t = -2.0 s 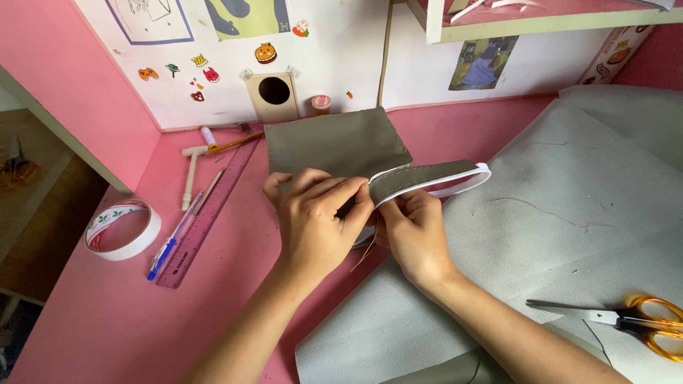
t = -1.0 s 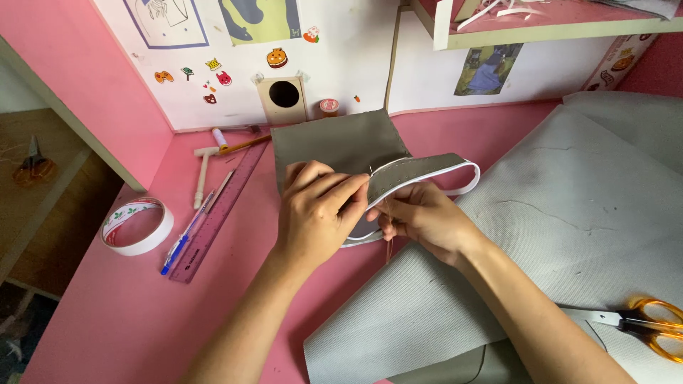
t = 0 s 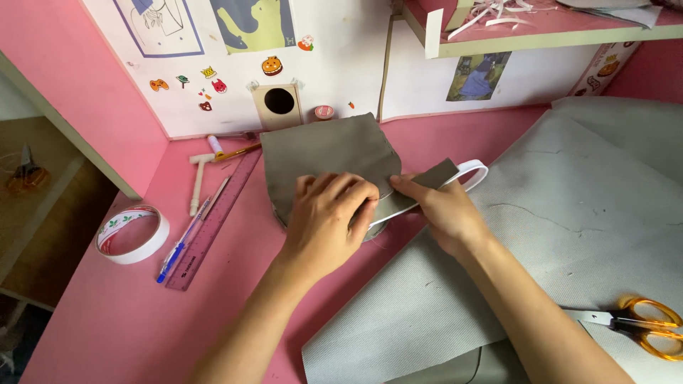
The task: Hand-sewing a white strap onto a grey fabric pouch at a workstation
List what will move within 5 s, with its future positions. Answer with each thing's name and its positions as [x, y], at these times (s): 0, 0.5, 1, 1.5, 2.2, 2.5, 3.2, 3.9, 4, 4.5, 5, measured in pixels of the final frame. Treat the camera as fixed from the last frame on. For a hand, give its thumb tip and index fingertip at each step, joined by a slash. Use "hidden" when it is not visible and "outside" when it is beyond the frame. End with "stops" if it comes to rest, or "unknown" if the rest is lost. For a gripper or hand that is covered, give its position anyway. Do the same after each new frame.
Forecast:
grey fabric pouch with white strap: [331, 167] [334, 168] [341, 175] [344, 174] [350, 169] [353, 166] [351, 179] [351, 179] [351, 179] [354, 179] [345, 172]
sewing needle with thread: [377, 198] [369, 189] [323, 169] [265, 139] [289, 145] [348, 168] [329, 152] [313, 154] [301, 147] [301, 180] [294, 176]
left hand: [370, 201]/[373, 203] [372, 187]/[375, 192] [312, 150]/[323, 157] [253, 137]/[259, 143] [277, 144]/[298, 130] [345, 167]/[345, 167] [318, 152]/[328, 159] [315, 152]/[316, 156] [303, 157]/[301, 156] [307, 180]/[303, 208] [299, 178]/[299, 194]
right hand: [389, 177]/[390, 185] [379, 182]/[382, 193] [377, 183]/[386, 194] [387, 179]/[396, 187] [401, 169]/[402, 169] [389, 180]/[390, 163] [412, 236]/[407, 287] [388, 187]/[380, 164] [409, 175]/[400, 149] [415, 168]/[426, 148] [397, 185]/[407, 184]

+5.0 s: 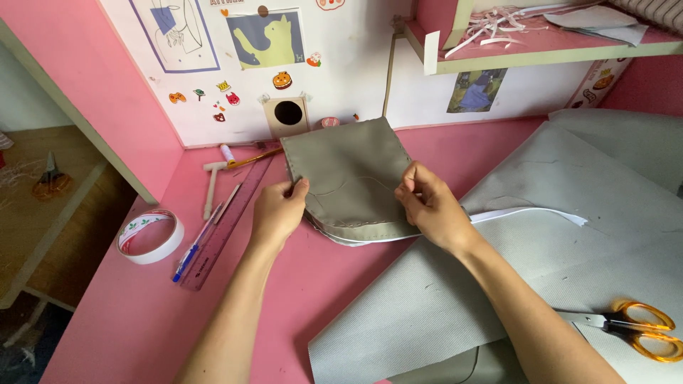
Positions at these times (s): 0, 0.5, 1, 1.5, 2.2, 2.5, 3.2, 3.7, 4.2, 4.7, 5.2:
grey fabric pouch with white strap: [350, 179] [351, 182] [348, 173] [344, 164] [337, 176] [339, 175] [338, 175] [338, 176] [337, 176] [341, 181] [340, 182]
sewing needle with thread: [302, 183] [289, 171] [308, 160] [365, 187] [370, 194] [371, 199] [371, 200] [371, 201] [369, 198] stops
left hand: [306, 185]/[307, 200] [279, 153]/[288, 159] [310, 155]/[326, 146] [360, 186]/[368, 180] [364, 189]/[364, 193] [367, 193]/[365, 197] [365, 194]/[363, 199] [365, 193]/[363, 199] [362, 193]/[362, 199] [362, 183]/[361, 181] [364, 184]/[363, 183]
right hand: [398, 192]/[408, 191] [422, 163]/[419, 154] [398, 191]/[412, 203] [406, 173]/[411, 174] [379, 196]/[390, 188] [379, 201]/[392, 191] [381, 202]/[392, 192] [381, 202]/[393, 192] [380, 200]/[391, 192] [374, 193]/[381, 182] [375, 196]/[383, 186]

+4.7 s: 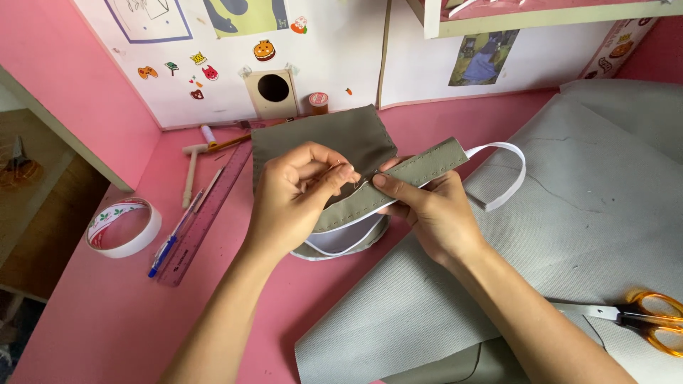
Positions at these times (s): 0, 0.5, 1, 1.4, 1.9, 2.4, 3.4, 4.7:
sewing needle with thread: [355, 177] [356, 181] [363, 184] [361, 176] [376, 184] [365, 175] [375, 184] [379, 172]
left hand: [351, 167]/[351, 166] [353, 169]/[353, 167] [357, 182]/[360, 186] [357, 175]/[359, 170] [372, 181]/[371, 190] [358, 171]/[363, 172] [349, 179]/[357, 168] [322, 168]/[322, 163]
right hand: [366, 178]/[374, 166] [368, 181]/[376, 170] [364, 182]/[374, 174] [370, 177]/[377, 168] [375, 178]/[384, 169] [379, 170]/[384, 158] [395, 172]/[386, 180] [387, 178]/[381, 185]

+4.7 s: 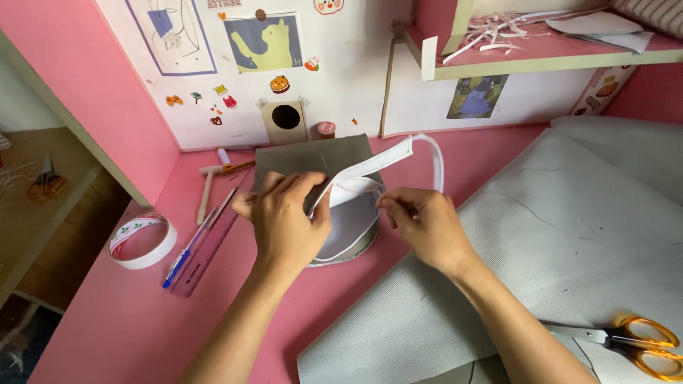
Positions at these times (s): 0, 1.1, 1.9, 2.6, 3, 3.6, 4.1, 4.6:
grey fabric pouch with white strap: [329, 192] [320, 194] [322, 180] [330, 181] stops
sewing needle with thread: [379, 195] [426, 176] [379, 190] [378, 222] [375, 223] [362, 207] stops
left hand: [328, 191]/[328, 186] [300, 171]/[300, 171] [345, 192]/[341, 186] [352, 207]/[361, 213] [359, 210]/[366, 207] [349, 201]/[357, 197] stops
right hand: [386, 201]/[381, 208] [424, 173]/[425, 185] [380, 203]/[368, 201] [378, 215]/[368, 219] [373, 215]/[362, 216] [372, 212]/[356, 215] [372, 208]/[355, 208] [371, 205]/[356, 209]

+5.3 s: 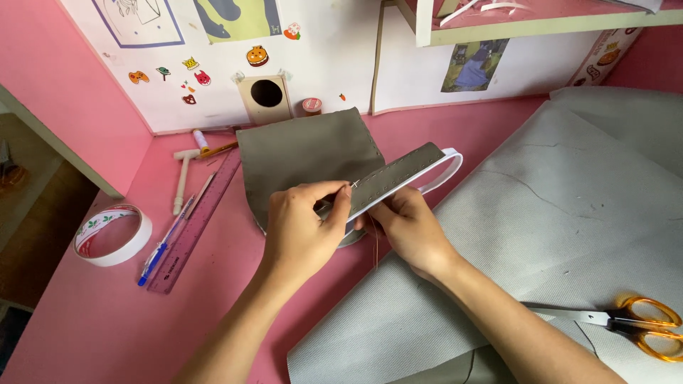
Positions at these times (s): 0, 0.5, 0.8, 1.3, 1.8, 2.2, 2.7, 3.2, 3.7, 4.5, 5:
grey fabric pouch with white strap: [314, 171] [318, 172] [319, 172] [320, 173] [319, 172] [321, 173] [321, 173] [320, 171] [314, 170] [318, 180] [333, 173]
sewing needle with thread: [354, 185] [355, 193] [356, 192] [357, 193] [356, 190] [361, 190] [356, 184] [361, 192] [341, 190] [277, 158] [269, 162]
left hand: [344, 193]/[352, 191] [343, 191]/[349, 187] [344, 190]/[350, 186] [344, 193]/[351, 190] [343, 192]/[352, 190] [351, 197]/[360, 194] [351, 200]/[361, 197] [360, 200]/[358, 193] [340, 188]/[346, 191] [273, 145]/[277, 151] [284, 165]/[263, 153]
right hand: [363, 201]/[350, 210] [364, 206]/[355, 216] [367, 207]/[362, 219] [370, 207]/[366, 220] [366, 203]/[362, 217] [372, 204]/[362, 217] [373, 200]/[358, 204] [375, 209]/[364, 195] [393, 191]/[384, 190] [363, 209]/[355, 203] [398, 194]/[380, 189]

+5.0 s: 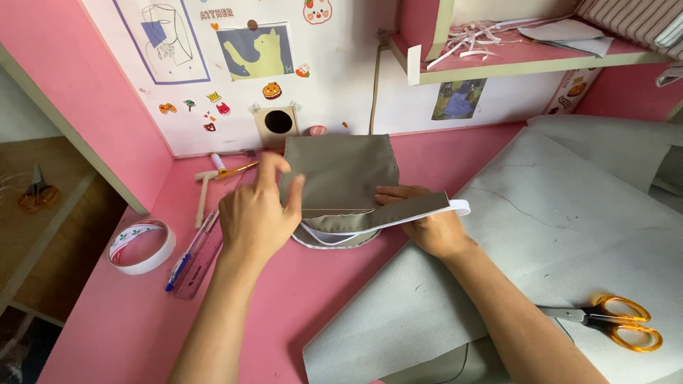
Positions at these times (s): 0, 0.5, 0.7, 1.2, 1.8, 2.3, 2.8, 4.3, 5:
grey fabric pouch with white strap: [339, 189] [345, 183] stops
sewing needle with thread: [287, 179] [279, 189] [291, 179] [337, 210] [343, 204] [361, 213] stops
left hand: [299, 182]/[282, 172] [296, 190]/[276, 177] [289, 180]/[303, 170] [358, 228]/[359, 189] [338, 204]/[350, 195] [361, 206]/[367, 190] [360, 207]/[367, 193] [362, 212]/[376, 203] [363, 211]/[375, 206]
right hand: [395, 207]/[380, 202] [403, 197]/[389, 192] [405, 180]/[414, 173] [383, 208]/[383, 202] [376, 213]/[372, 208] [369, 230]/[366, 216] stops

